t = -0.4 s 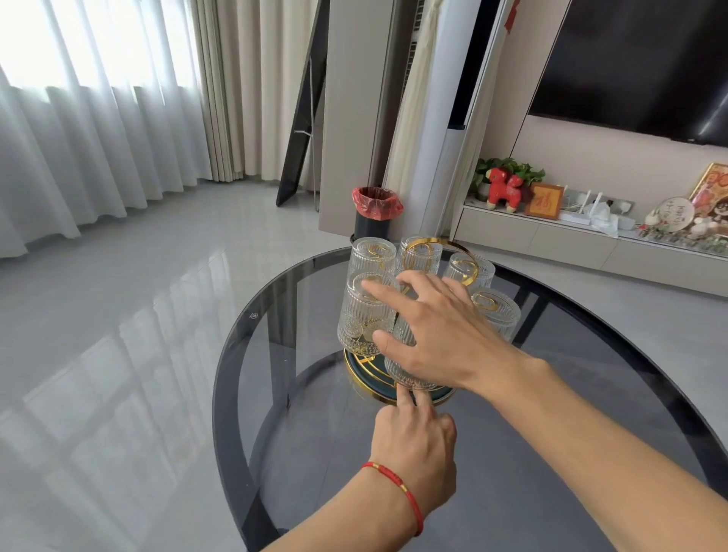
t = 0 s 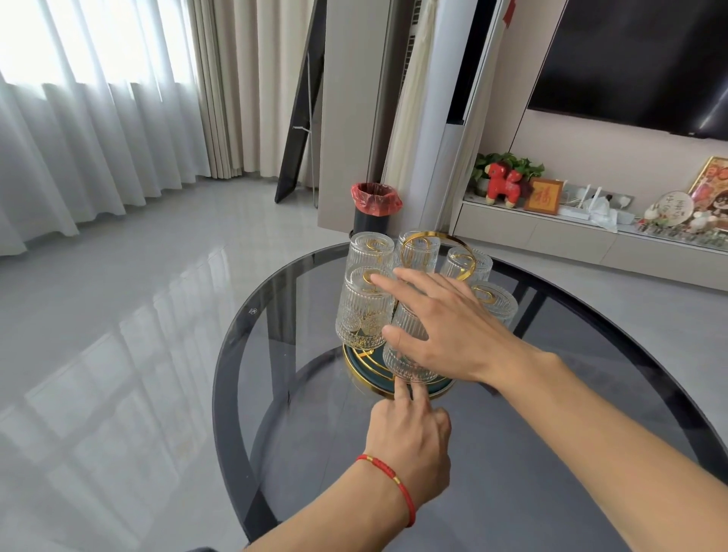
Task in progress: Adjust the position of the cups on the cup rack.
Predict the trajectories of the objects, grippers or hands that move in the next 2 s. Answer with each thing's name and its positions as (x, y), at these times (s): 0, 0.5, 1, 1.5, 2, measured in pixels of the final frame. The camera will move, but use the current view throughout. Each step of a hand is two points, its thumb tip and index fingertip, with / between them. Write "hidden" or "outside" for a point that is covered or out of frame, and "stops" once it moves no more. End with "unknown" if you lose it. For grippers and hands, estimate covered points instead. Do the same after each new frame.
left hand: (440, 431)/(430, 420) (437, 432)/(429, 423) (434, 431)/(427, 417) (436, 447)/(423, 424) (431, 443)/(420, 422)
right hand: (384, 324)/(373, 270) (411, 315)/(409, 270) (426, 327)/(419, 297) (435, 344)/(421, 302) (442, 347)/(422, 307)

